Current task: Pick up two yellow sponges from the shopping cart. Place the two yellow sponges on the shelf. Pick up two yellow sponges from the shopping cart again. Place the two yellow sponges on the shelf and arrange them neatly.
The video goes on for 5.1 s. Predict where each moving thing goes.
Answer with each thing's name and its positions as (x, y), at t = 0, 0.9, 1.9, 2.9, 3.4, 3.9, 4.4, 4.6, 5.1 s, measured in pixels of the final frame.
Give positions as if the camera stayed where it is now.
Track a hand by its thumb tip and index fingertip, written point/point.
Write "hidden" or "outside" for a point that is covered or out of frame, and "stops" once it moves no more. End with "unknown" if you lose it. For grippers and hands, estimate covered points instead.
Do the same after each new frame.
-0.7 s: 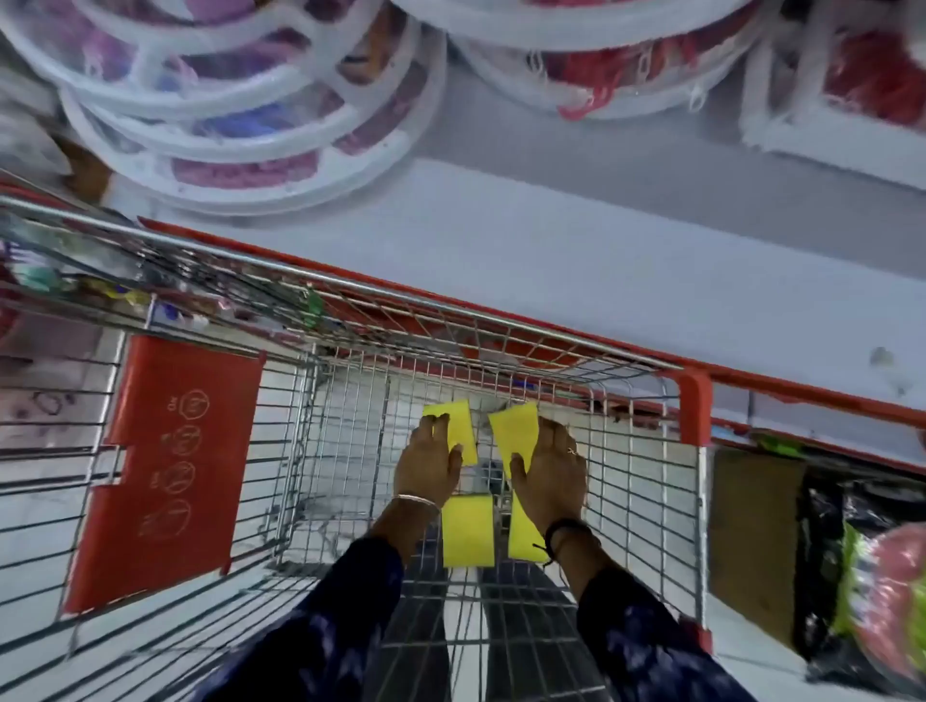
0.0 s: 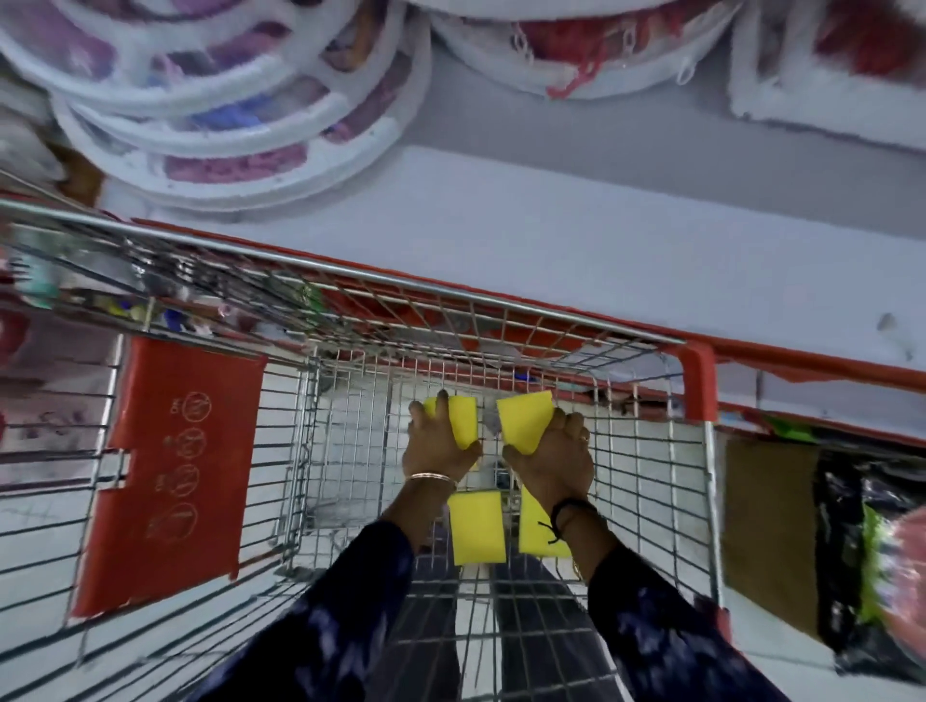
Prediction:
yellow sponge: (453, 423) outside outside hidden hidden hidden outside stops
yellow sponge: (527, 423) outside outside hidden hidden hidden outside stops
yellow sponge: (476, 527) (476, 527) (476, 527) (476, 527) (480, 514) (474, 497) (501, 432) (568, 374) hidden
yellow sponge: (543, 524) (543, 524) (543, 524) (543, 524) (543, 511) (549, 494) (619, 447) (752, 400) hidden
left hand: (479, 447)/(441, 393) (859, 28)/outside unknown

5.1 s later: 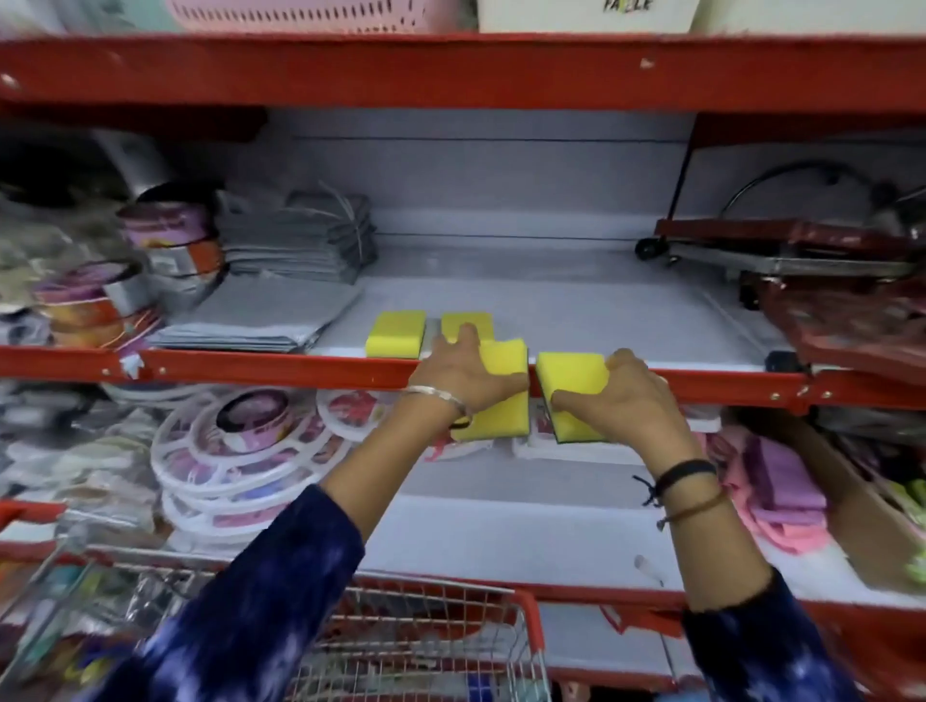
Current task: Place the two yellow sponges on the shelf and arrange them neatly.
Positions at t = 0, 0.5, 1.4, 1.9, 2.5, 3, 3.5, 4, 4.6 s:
yellow sponge: (396, 333) (396, 333) (396, 333) (396, 333) (396, 333) (416, 339) (427, 341) (431, 339) (436, 339)
yellow sponge: (467, 327) (467, 327) (467, 327) (467, 327) (467, 335) (483, 340) stops
yellow sponge: (493, 388) (536, 329) (543, 342) (545, 346) (535, 350) (535, 350) hidden hidden hidden
yellow sponge: (574, 394) (603, 324) (598, 344) stops
left hand: (529, 377)/(474, 338) (569, 310)/(523, 280) (550, 350)/(547, 329) (555, 360)/(554, 339) (383, 327)/(403, 306) (407, 344)/(419, 327) (422, 347)/(433, 328) (423, 348)/(441, 335) (419, 339)/(438, 339)
right hand: (549, 392)/(603, 370) (571, 316)/(624, 307) (595, 343)/(589, 325) (596, 351)/(589, 335) (472, 322)/(466, 305) (487, 336)/(482, 320) (491, 342)/(486, 326) (493, 342)/(502, 328) (503, 346)/(506, 338)

